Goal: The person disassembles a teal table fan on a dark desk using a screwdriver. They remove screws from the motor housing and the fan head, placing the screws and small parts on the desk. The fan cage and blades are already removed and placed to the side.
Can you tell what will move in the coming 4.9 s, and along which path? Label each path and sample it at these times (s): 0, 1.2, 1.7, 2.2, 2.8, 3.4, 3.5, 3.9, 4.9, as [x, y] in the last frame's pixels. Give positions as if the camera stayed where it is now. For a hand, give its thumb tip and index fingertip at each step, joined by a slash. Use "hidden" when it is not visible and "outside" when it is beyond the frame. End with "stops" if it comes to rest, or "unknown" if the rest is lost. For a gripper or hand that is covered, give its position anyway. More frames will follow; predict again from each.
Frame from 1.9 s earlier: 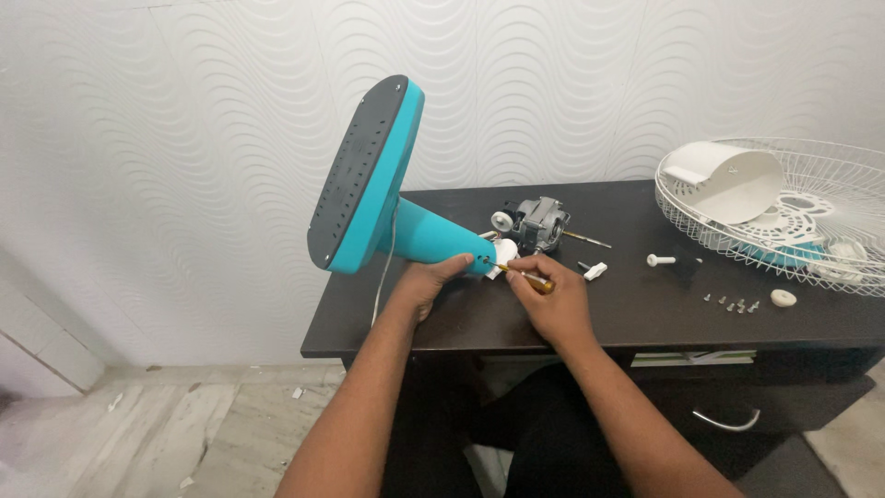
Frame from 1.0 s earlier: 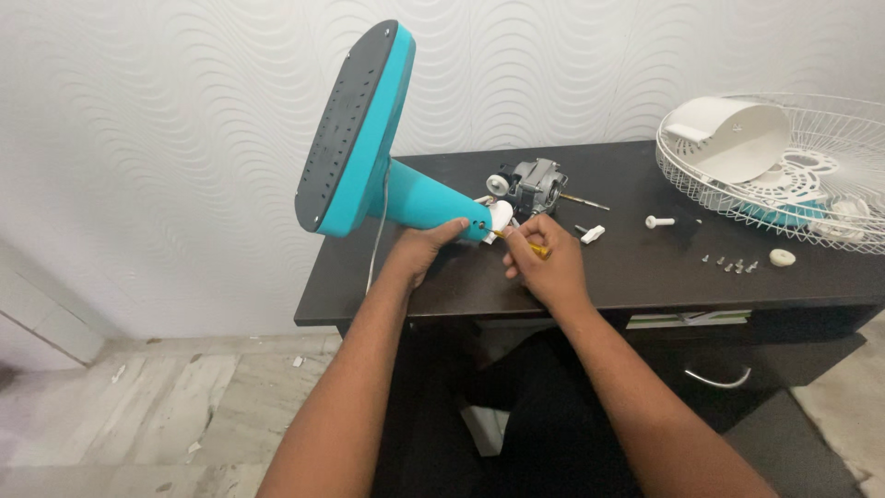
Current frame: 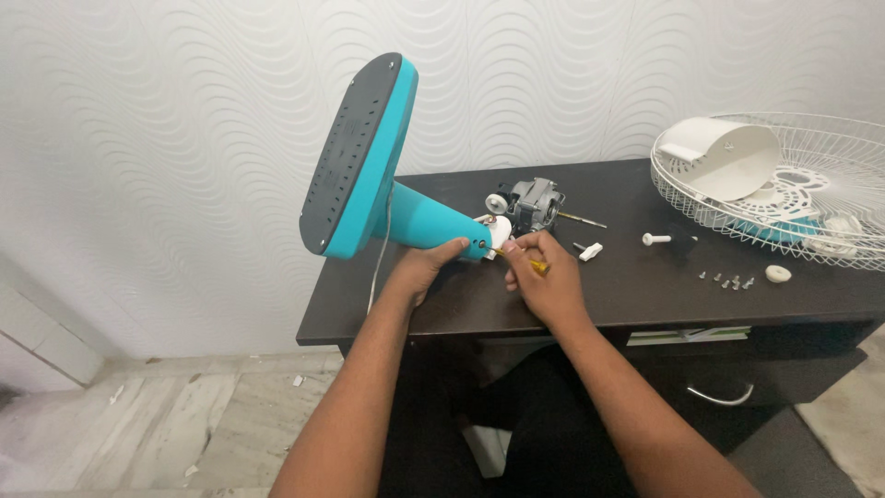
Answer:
yellow-handled screwdriver: [527, 261] [525, 260] [526, 260] [529, 246] [516, 212] [507, 200] [522, 200] [528, 254] hidden
right hand: [507, 246]/[510, 251] [507, 249]/[505, 251] [511, 256]/[512, 253] [514, 250]/[514, 240] [503, 217]/[505, 213] [497, 207]/[500, 198] [512, 205]/[514, 197] [519, 247]/[545, 229] [485, 259]/[490, 245]

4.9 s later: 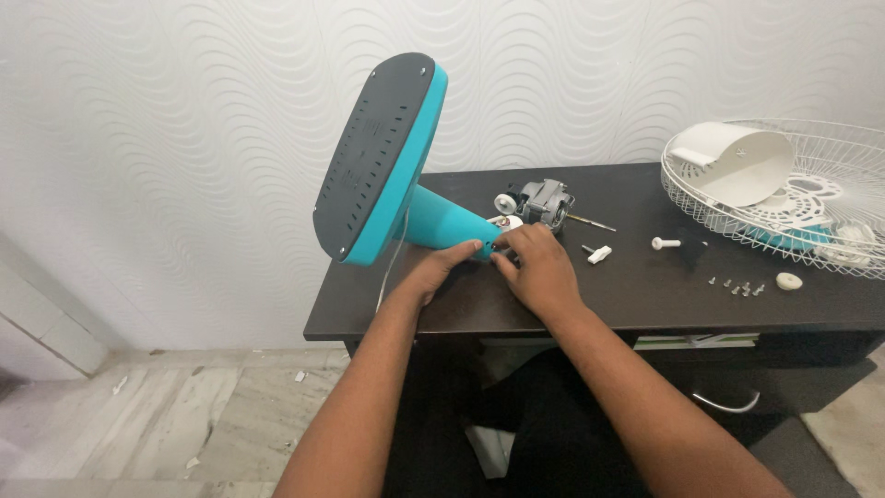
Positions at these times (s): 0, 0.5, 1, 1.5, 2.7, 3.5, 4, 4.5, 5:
teal fan stand with black base: [393, 178] [394, 180] [395, 181] [392, 178] [368, 207] [377, 207] [392, 203] stops
long metal bolt: hidden hidden hidden [510, 245] [504, 227] [534, 231] [834, 278] [797, 282] [773, 279]
left hand: [477, 244]/[475, 241] [478, 246]/[475, 241] [481, 247]/[465, 234] [481, 245]/[477, 238] [459, 222]/[457, 222] [461, 217]/[461, 219] [469, 254]/[465, 234] [465, 253]/[460, 238] [467, 256]/[461, 252]
right hand: [495, 260]/[501, 246] [499, 260]/[506, 245] [496, 261]/[505, 247] [501, 253]/[508, 246] [510, 235]/[507, 222] [541, 227]/[552, 224] [830, 291]/[844, 288] [802, 303]/[806, 286] [784, 294]/[786, 279]

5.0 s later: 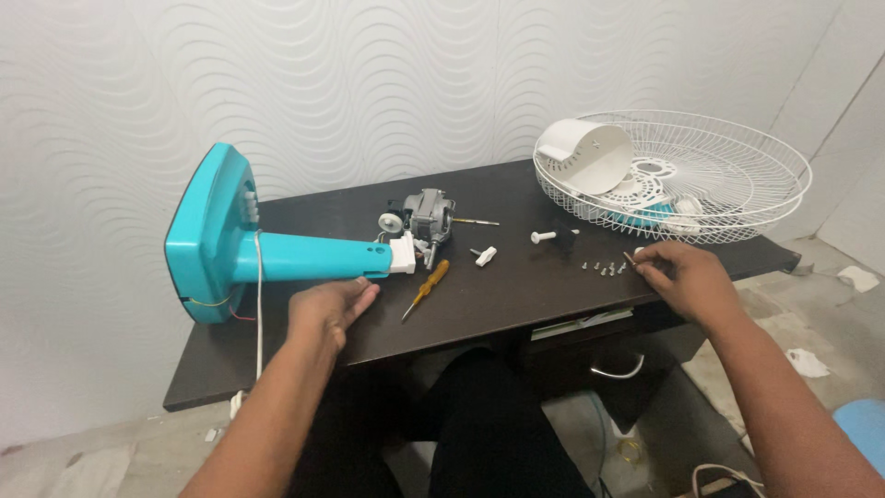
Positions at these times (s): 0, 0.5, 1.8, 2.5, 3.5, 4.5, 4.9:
grey fan motor with white bracket: [426, 220] [426, 220] [426, 220] [432, 218] [432, 218] [427, 220] [450, 215]
small metal nut: hidden [469, 298] hidden [595, 252] stops
white power cord with plug: [239, 401] [239, 401] [239, 401] [239, 401] [239, 401] [233, 409] [105, 338]
left hand: [361, 282]/[357, 278] [460, 301]/[446, 289] [339, 277]/[333, 271] [324, 279]/[303, 291] [287, 255]/[300, 264] [246, 340]/[242, 337] [173, 254]/[173, 252]
right hand: [640, 270]/[640, 256] [520, 318]/[518, 300] [595, 252]/[618, 248] [404, 281]/[409, 243] [433, 272]/[427, 259] [430, 274]/[427, 259] [374, 278]/[377, 251]

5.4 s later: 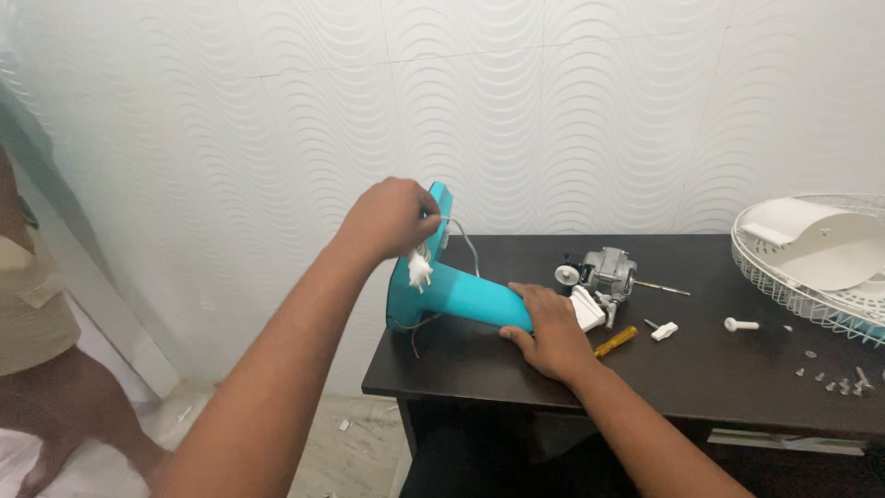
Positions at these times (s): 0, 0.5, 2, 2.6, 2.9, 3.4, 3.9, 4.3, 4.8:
teal fan stand with black base: [442, 281] [441, 312] [539, 308] [545, 277] [547, 277] [547, 277] [558, 277] [569, 278] [572, 274]
yellow-handled screwdriver: [613, 343] [613, 343] [613, 343] [628, 365] [631, 364] [668, 371] [669, 392] [670, 392] [694, 394]
white power cord with plug: [419, 267] [392, 177] [553, 409] stops
left hand: [432, 224]/[430, 224] [387, 163]/[376, 166] [497, 328]/[483, 324] [499, 295]/[480, 285] [466, 282]/[459, 284] [495, 297]/[470, 287] [534, 306]/[484, 264] [557, 337]/[527, 312] [563, 333]/[528, 304]
right hand: [503, 334]/[514, 283] [518, 340]/[510, 294] [570, 315]/[575, 287] [632, 354]/[619, 336] [630, 358]/[626, 351] [678, 371]/[668, 357] [665, 395]/[656, 373] [665, 385]/[652, 376] [685, 395]/[675, 382]

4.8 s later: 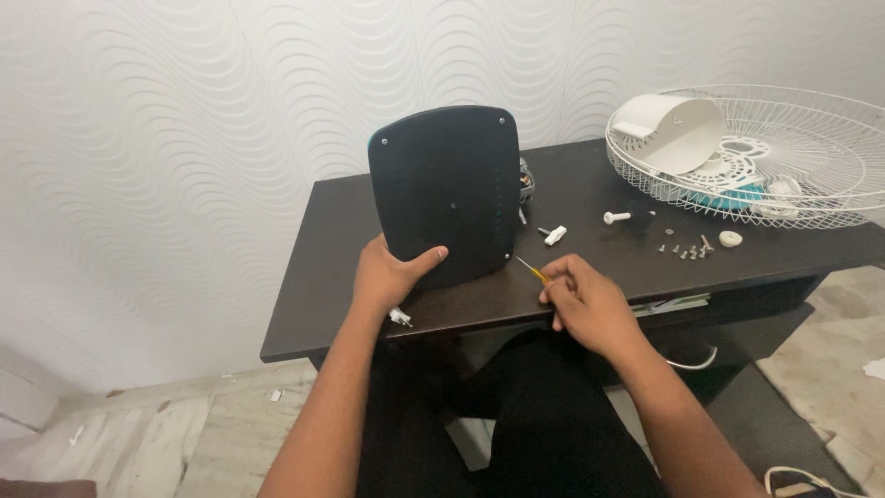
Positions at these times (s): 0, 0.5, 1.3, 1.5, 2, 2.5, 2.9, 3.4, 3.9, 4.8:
right hand: [554, 283]/[547, 275] [542, 275]/[529, 271] [546, 277]/[527, 269] [543, 277]/[525, 273] [537, 269]/[522, 275] [525, 272]/[528, 269] [526, 269]/[527, 265] [535, 261]/[532, 256] [527, 268]/[530, 261] [524, 269]/[534, 271]

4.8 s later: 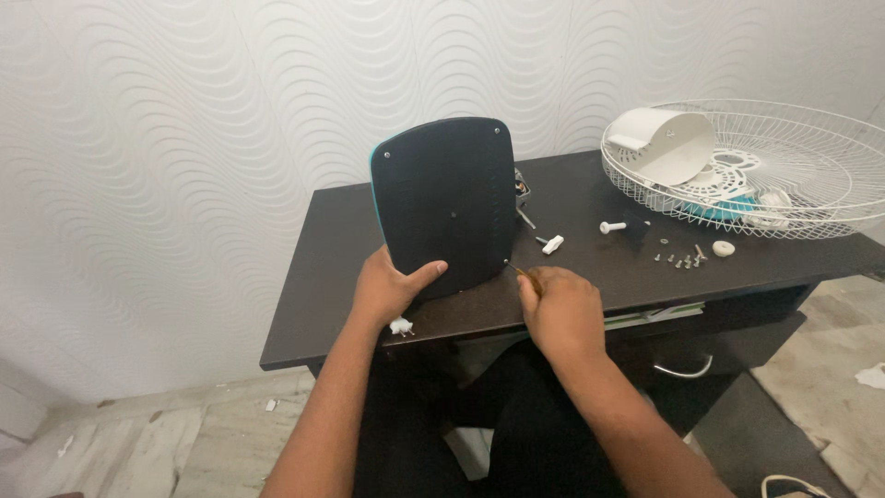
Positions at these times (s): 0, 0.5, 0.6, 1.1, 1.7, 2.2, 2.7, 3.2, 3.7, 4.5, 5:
yellow-handled screwdriver: [530, 278] [521, 269] [522, 271] [525, 271] [532, 278] [532, 279] [532, 282] [531, 283] [534, 279] [548, 266] [524, 270]
right hand: [520, 276]/[529, 279] [520, 273]/[530, 285] [520, 275]/[529, 280] [526, 270]/[536, 282] [525, 276]/[534, 278] [524, 281]/[533, 278] [521, 281]/[530, 276] [521, 283]/[529, 275] [524, 277]/[531, 275] [547, 279]/[551, 260] [506, 281]/[522, 261]

